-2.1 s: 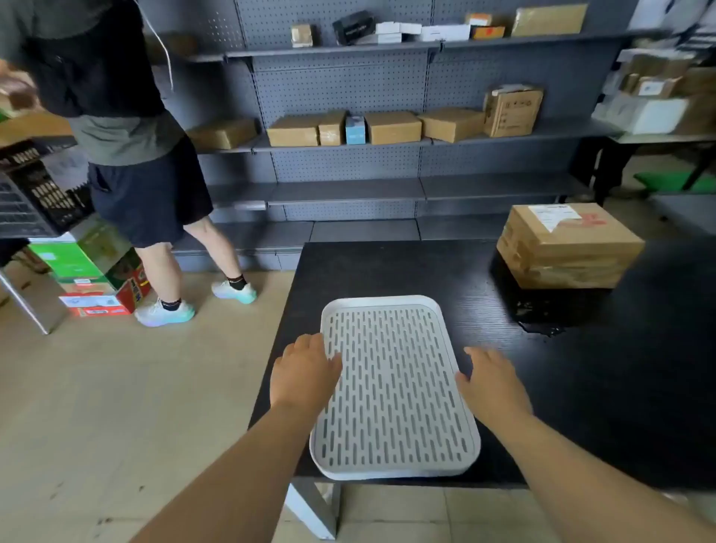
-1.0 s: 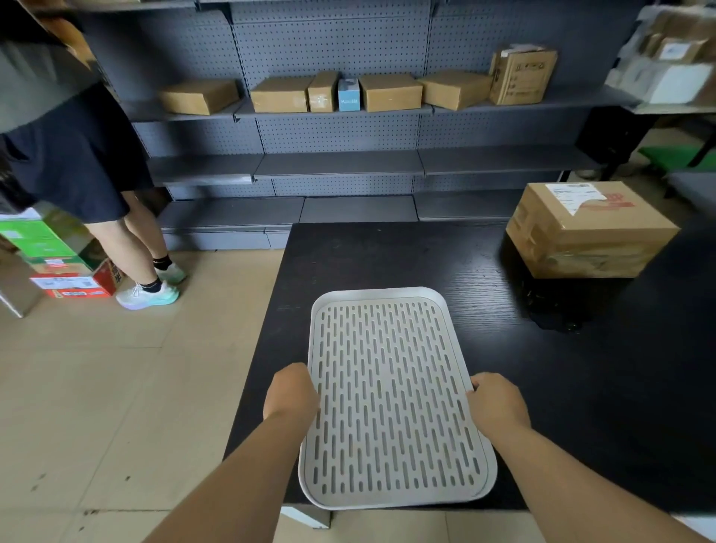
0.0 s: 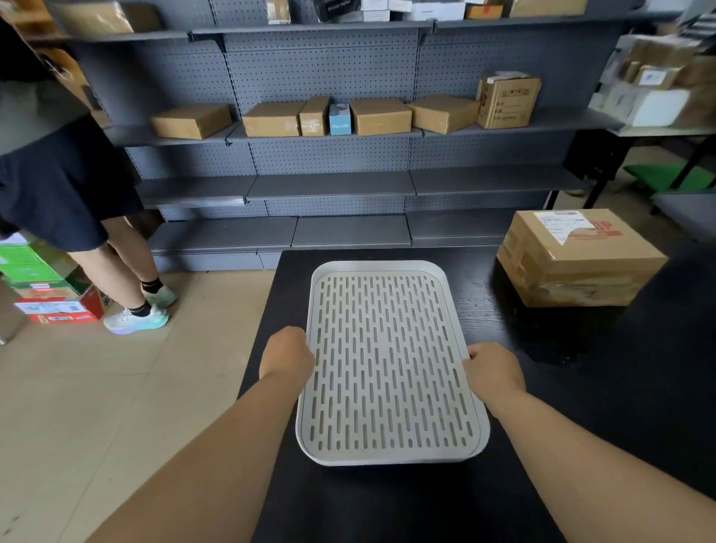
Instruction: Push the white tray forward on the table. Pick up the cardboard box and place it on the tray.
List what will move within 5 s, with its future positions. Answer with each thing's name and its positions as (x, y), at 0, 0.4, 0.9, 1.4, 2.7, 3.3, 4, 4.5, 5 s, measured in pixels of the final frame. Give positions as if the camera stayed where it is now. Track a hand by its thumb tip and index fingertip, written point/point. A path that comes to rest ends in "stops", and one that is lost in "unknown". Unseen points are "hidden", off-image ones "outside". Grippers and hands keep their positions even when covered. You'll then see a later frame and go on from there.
white slotted tray: (387, 357) (399, 321) (392, 307) (384, 303) stops
left hand: (296, 345)/(306, 357) (321, 316)/(328, 323) (324, 303)/(330, 310) (318, 301)/(324, 309) (391, 260)/(380, 259) (494, 257)/(471, 256) (626, 274)/(589, 273) (580, 251)/(551, 251) (549, 238)/(522, 242)
right hand: (467, 356)/(460, 376) (464, 316)/(460, 333) (450, 305)/(448, 316) (439, 298)/(435, 310) (470, 279)/(470, 277) (586, 276)/(580, 276) outside/(710, 281) (686, 258)/(676, 257) (651, 243)/(648, 244)

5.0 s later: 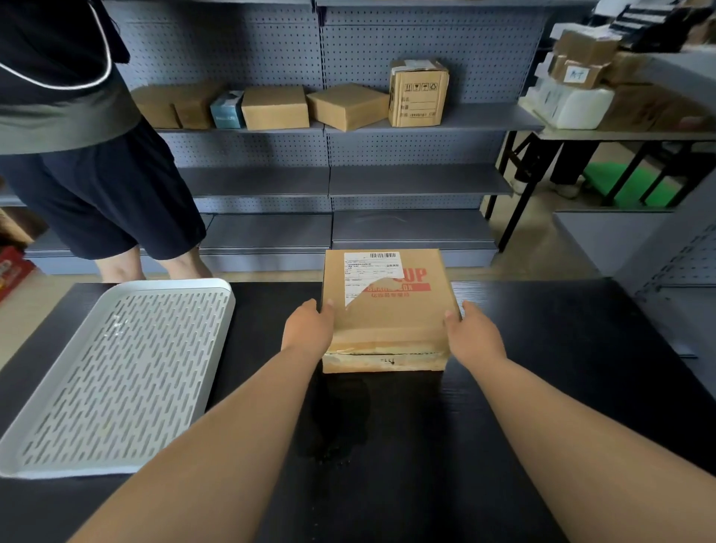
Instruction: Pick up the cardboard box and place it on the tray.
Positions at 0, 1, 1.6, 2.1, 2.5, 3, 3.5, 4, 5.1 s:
cardboard box with red print and white label: (387, 309) (387, 301) (384, 335) (380, 356) (375, 346) (365, 331) (341, 336) (221, 363) (107, 344)
left hand: (326, 298)/(312, 295) (319, 290)/(314, 296) (304, 338)/(262, 300) (294, 359)/(263, 368) (276, 374)/(260, 365) (266, 378)/(253, 362) (244, 380)/(238, 366) (90, 374)/(116, 364) outside/(7, 336)
right hand: (451, 307)/(462, 301) (469, 298)/(452, 293) (494, 332)/(474, 311) (483, 341)/(475, 312) (448, 319)/(480, 275) (418, 303)/(462, 276) (392, 324)/(407, 292) (250, 343)/(263, 332) (104, 338)/(127, 321)

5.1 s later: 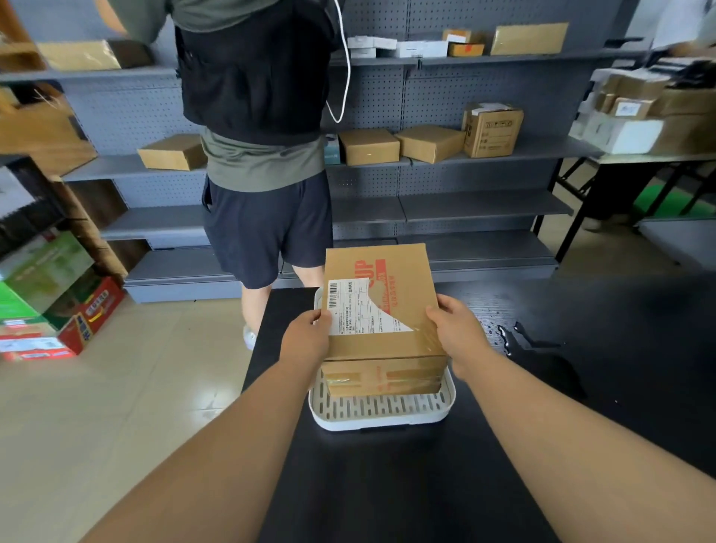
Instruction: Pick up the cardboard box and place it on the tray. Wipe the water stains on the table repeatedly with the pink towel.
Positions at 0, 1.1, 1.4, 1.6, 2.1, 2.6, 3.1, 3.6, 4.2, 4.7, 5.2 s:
cardboard box with red print and white label: (381, 319) (375, 315) (375, 313) (375, 313) (374, 312) (374, 310) (373, 307) (373, 307) (363, 298) stops
left hand: (324, 308)/(327, 310) (328, 292)/(330, 298) (329, 290)/(331, 296) (326, 291)/(331, 297) (326, 290)/(329, 292) (324, 288)/(327, 287) (324, 286)/(328, 284) (325, 288)/(328, 285) (338, 285)/(336, 284) (389, 335)/(376, 335) (520, 357)/(492, 354)
right hand: (432, 301)/(428, 292) (417, 286)/(409, 286) (419, 285)/(412, 282) (419, 286)/(414, 281) (420, 284)/(408, 277) (420, 286)/(406, 273) (418, 282)/(407, 269) (418, 283)/(408, 268) (435, 288)/(430, 289) (484, 349)/(479, 342) (636, 381)/(616, 365)

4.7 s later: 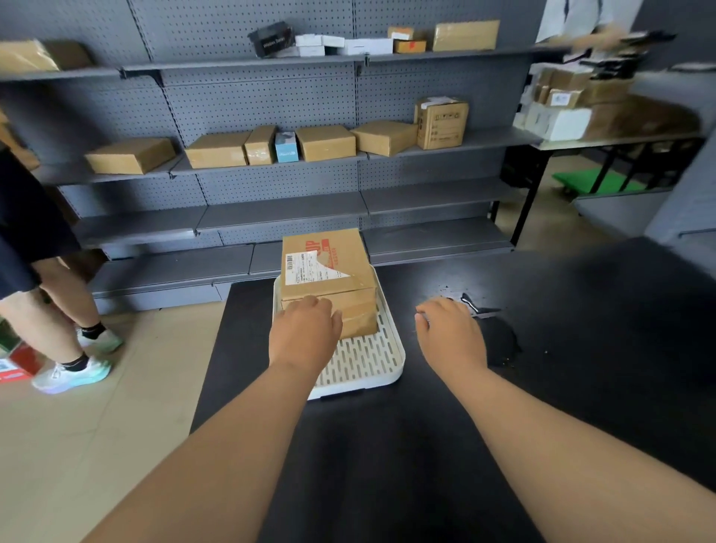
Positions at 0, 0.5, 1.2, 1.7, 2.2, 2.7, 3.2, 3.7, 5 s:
left hand: (335, 305)/(325, 308) (445, 310)/(425, 312) (650, 351)/(610, 350) (678, 322)/(641, 317) outside outside outside outside outside
right hand: (420, 310)/(419, 306) (541, 321)/(528, 311) outside outside outside outside outside outside outside

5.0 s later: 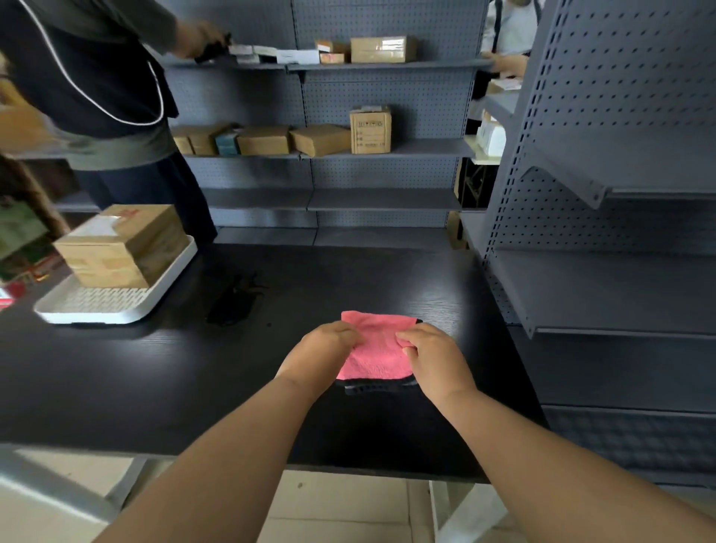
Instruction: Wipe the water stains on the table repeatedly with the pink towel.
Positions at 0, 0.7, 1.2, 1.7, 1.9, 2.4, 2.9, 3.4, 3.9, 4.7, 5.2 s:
pink towel with black edge: (378, 348) (193, 323) (163, 323) (178, 331) (179, 323) (196, 304) (220, 301) (223, 303) (228, 306) (236, 289) (238, 290)
left hand: (343, 352)/(368, 330) (167, 330)/(194, 314) (138, 325)/(165, 309) (152, 336)/(176, 321) (165, 324)/(178, 316) (188, 305)/(202, 302) (201, 300)/(219, 299) (214, 305)/(227, 293) (219, 314)/(233, 294) (228, 295)/(239, 276) (227, 285)/(239, 273)
right hand: (407, 339)/(395, 330) (221, 316)/(210, 325) (193, 318)/(187, 320) (207, 321)/(195, 330) (208, 312)/(200, 321) (224, 304)/(203, 302) (243, 301)/(229, 305) (227, 307)/(240, 290) (231, 307)/(243, 290) (240, 291)/(249, 276) (254, 289)/(255, 277)

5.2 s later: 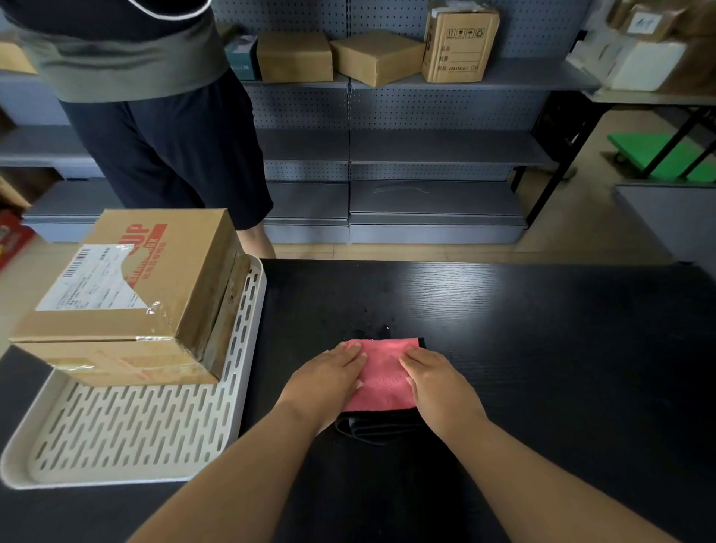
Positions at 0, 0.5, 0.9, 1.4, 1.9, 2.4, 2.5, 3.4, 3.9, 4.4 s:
pink towel with black edge: (381, 376) (382, 375) (384, 366) (381, 361) (377, 366) (379, 348) (379, 344) (380, 343) (381, 379) (380, 431)
left hand: (363, 371)/(369, 337) (348, 366)/(367, 338) (349, 360)/(367, 327) (349, 353)/(370, 323) (360, 385)/(369, 337) (360, 350)/(365, 315) (360, 346)/(364, 312) (366, 354)/(370, 319) (368, 399)/(376, 353) (365, 451)/(374, 401)
right hand: (408, 373)/(396, 343) (417, 373)/(400, 357) (422, 370)/(400, 353) (417, 362)/(398, 345) (394, 371)/(389, 336) (411, 345)/(392, 328) (412, 338)/(391, 318) (396, 346)/(387, 317) (393, 386)/(388, 350) (392, 446)/(390, 398)

